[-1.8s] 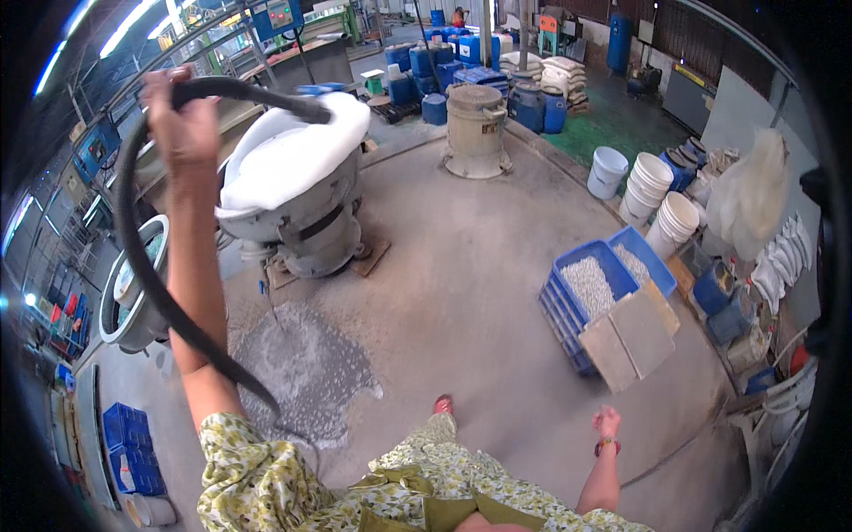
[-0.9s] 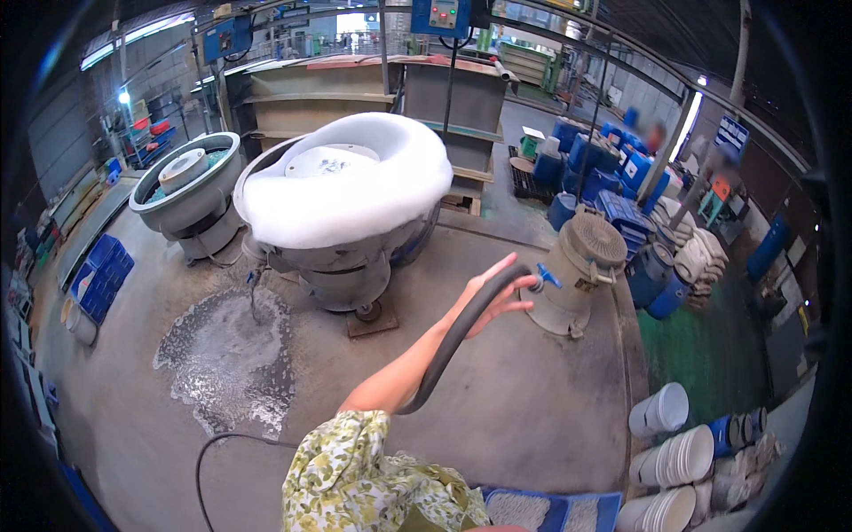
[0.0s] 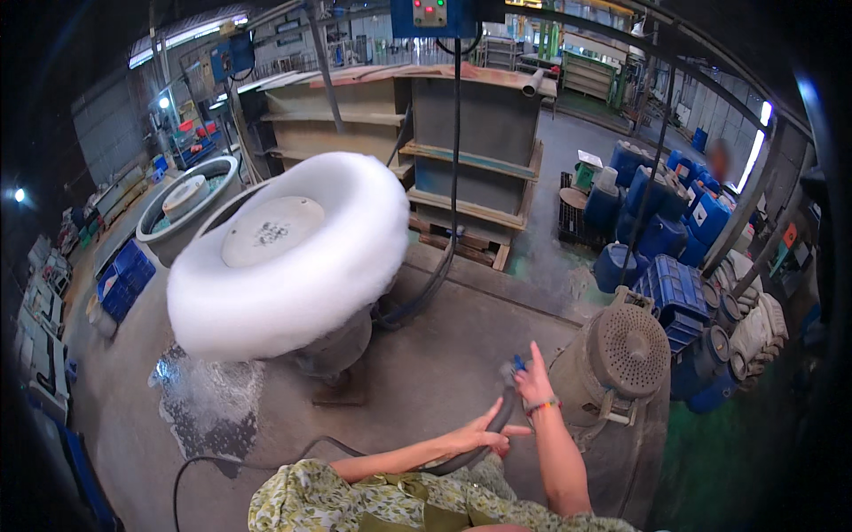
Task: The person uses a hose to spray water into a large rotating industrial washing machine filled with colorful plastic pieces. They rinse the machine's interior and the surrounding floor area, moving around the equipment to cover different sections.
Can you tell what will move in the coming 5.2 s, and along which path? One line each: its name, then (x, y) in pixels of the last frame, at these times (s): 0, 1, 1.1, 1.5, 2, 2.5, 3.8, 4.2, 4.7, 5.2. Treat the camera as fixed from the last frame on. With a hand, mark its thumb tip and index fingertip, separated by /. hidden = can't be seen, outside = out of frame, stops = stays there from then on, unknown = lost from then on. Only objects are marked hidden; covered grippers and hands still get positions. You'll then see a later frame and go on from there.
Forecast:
black water hose with blue-valve nozzle: (498, 420) (482, 231) (475, 224) (469, 219) (468, 214) (467, 201) (459, 207) (467, 227) (453, 233) (454, 254)
left hand: (503, 438)/(502, 398) (512, 265)/(487, 245) (505, 256)/(484, 236) (500, 232)/(492, 232) (503, 208)/(498, 208) (503, 205)/(502, 205) (497, 204)/(496, 205) (497, 220)/(496, 220) (491, 226)/(489, 226) (491, 243)/(489, 244)
right hand: (535, 344)/(520, 356) (448, 192)/(445, 204) (445, 194)/(443, 201) (440, 197)/(426, 199) (423, 214)/(417, 219) (424, 188)/(415, 194) (415, 203)/(412, 208) (416, 229)/(413, 235) (409, 232)/(395, 238) (406, 261)/(397, 265)

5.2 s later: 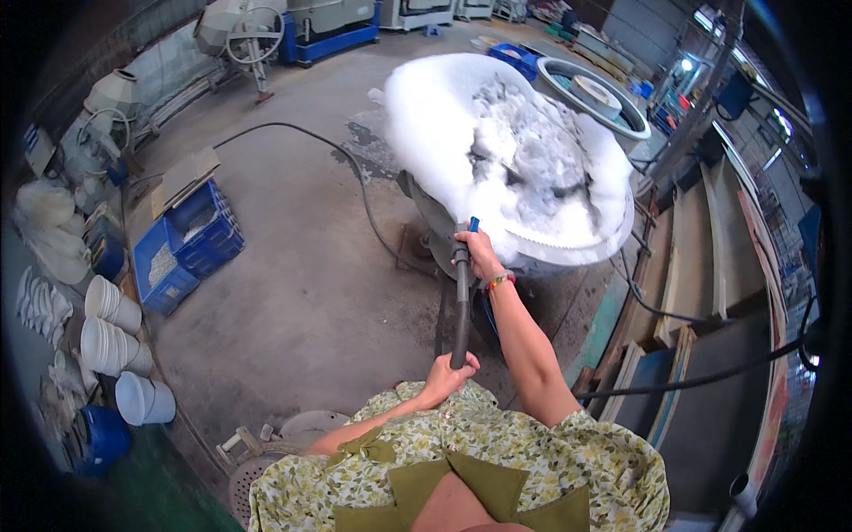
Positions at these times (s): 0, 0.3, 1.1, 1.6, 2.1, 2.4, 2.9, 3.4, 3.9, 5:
black water hose with blue-valve nozzle: (463, 306) (457, 302) (522, 306) (550, 306) (510, 280) (497, 246) (462, 231) (455, 235) (544, 290) (501, 355)
left hand: (473, 370)/(474, 368) (477, 364)/(477, 363) (526, 369)/(526, 365) (549, 364)/(549, 361) (526, 341)/(523, 338) (510, 332)/(511, 328) (473, 308)/(476, 310) (476, 295)/(478, 286) (551, 353)/(549, 343) (502, 413)/(504, 409)
right hand: (455, 235)/(458, 230) (442, 231)/(443, 221) (522, 233)/(521, 226) (554, 245)/(551, 235) (499, 208)/(496, 197) (481, 176)/(480, 174) (449, 160)/(450, 165) (436, 173)/(435, 178) (534, 230)/(528, 230) (504, 295)/(502, 291)

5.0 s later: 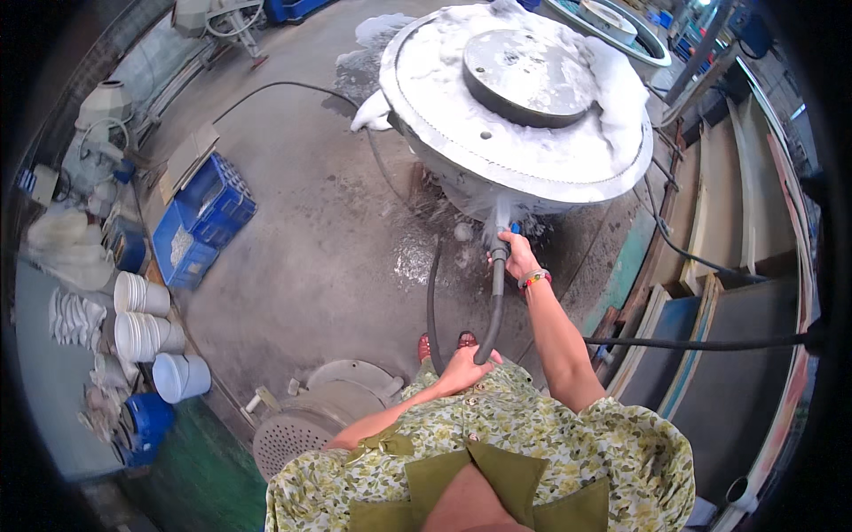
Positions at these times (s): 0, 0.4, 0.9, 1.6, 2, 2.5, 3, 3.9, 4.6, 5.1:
black water hose with blue-valve nozzle: (497, 299) (495, 289) (580, 278) (642, 249) (639, 240) (648, 226) (634, 194) (632, 187) (605, 182) (575, 170)
left hand: (494, 364)/(497, 359) (490, 364)/(491, 363) (556, 346)/(557, 338) (634, 314)/(634, 313) (635, 303)/(636, 302) (640, 290)/(641, 288) (639, 261)/(639, 258) (637, 251)/(635, 248) (612, 260)/(603, 260) (595, 252)/(589, 252)
right hand: (502, 233)/(502, 227) (499, 204)/(504, 191) (606, 200)/(603, 197) (651, 185)/(642, 176) (641, 177)/(634, 170) (655, 160)/(648, 150) (629, 118)/(621, 111) (631, 121)/(628, 122) (586, 97)/(580, 98) (553, 86)/(548, 90)

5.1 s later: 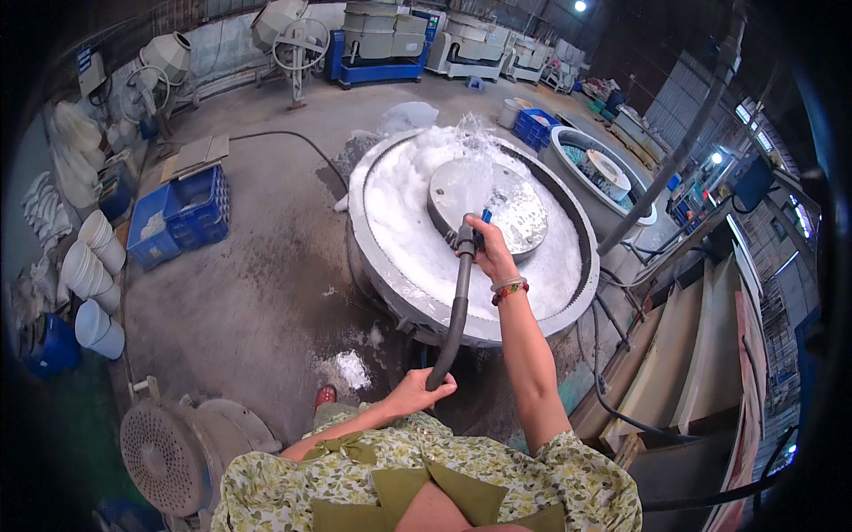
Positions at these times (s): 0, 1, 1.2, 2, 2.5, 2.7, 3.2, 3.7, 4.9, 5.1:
black water hose with blue-valve nozzle: (459, 306) (364, 258) (365, 253) (332, 256) (369, 282) (403, 323) (475, 397) (397, 398) (464, 391) (452, 381)
left hand: (454, 388)/(451, 387) (340, 325)/(344, 329) (341, 326)/(344, 329) (324, 320)/(327, 324) (335, 340)/(338, 341) (355, 369)/(358, 365) (420, 446)/(423, 439) (386, 466)/(390, 463) (430, 458)/(433, 455) (422, 454)/(426, 453)
right hand: (469, 221)/(466, 224) (387, 197)/(391, 198) (388, 186)/(390, 186) (339, 195)/(340, 198) (396, 228)/(399, 229) (443, 277)/(444, 279) (522, 339)/(518, 335) (411, 332)/(412, 327) (491, 322)/(489, 312) (478, 306)/(480, 293)

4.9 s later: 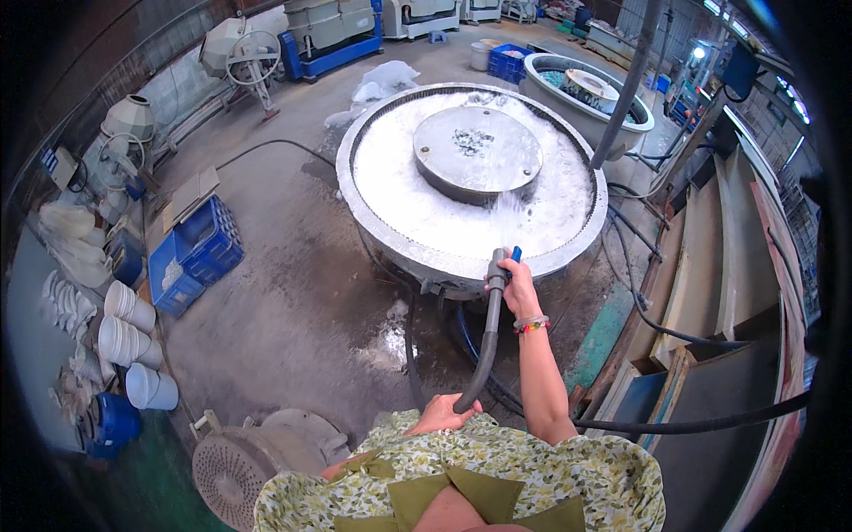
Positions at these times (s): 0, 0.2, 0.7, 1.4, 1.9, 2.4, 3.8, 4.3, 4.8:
black water hose with blue-valve nozzle: (490, 335) (475, 328) (380, 299) (339, 300) (405, 328) (489, 364) (503, 281) (430, 283) (372, 291)
left hand: (472, 410)/(475, 407) (464, 408)/(468, 406) (394, 373)/(399, 372) (337, 372)/(340, 372) (375, 391)/(379, 391) (443, 422)/(448, 421) (476, 353)/(478, 350) (446, 361)/(447, 360) (399, 363)/(401, 363)
right hand: (500, 260)/(496, 250) (482, 247)/(481, 234) (371, 229)/(374, 230) (343, 223)/(355, 213) (443, 252)/(456, 243) (536, 294)/(545, 277) (531, 200)/(531, 194) (419, 207)/(421, 202) (350, 212)/(358, 197)

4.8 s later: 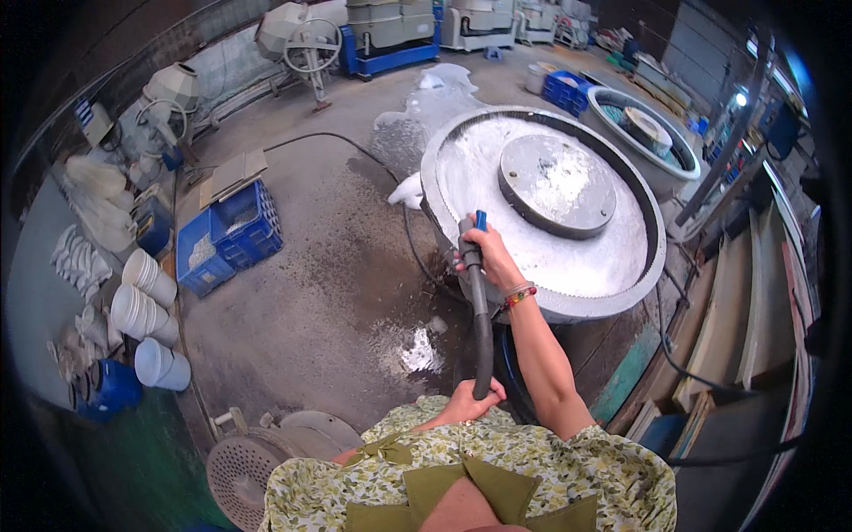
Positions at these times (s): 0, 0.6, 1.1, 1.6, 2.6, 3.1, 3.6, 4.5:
black water hose with blue-valve nozzle: (482, 319) (520, 369) (556, 396) (506, 367) (475, 345) (472, 351) (533, 372) (539, 369)
left hand: (500, 393)/(502, 393) (490, 434)/(489, 433) (521, 458)/(522, 457) (508, 438)/(510, 436) (461, 420)/(462, 417) (456, 417)/(457, 415) (496, 431)/(496, 431) (534, 439)/(535, 438)
right hand: (466, 233)/(469, 216) (559, 300)/(558, 300) (589, 327)/(587, 318) (505, 291)/(504, 283) (486, 269)/(490, 266) (491, 283)/(490, 289) (576, 312)/(592, 295) (559, 314)/(557, 292)

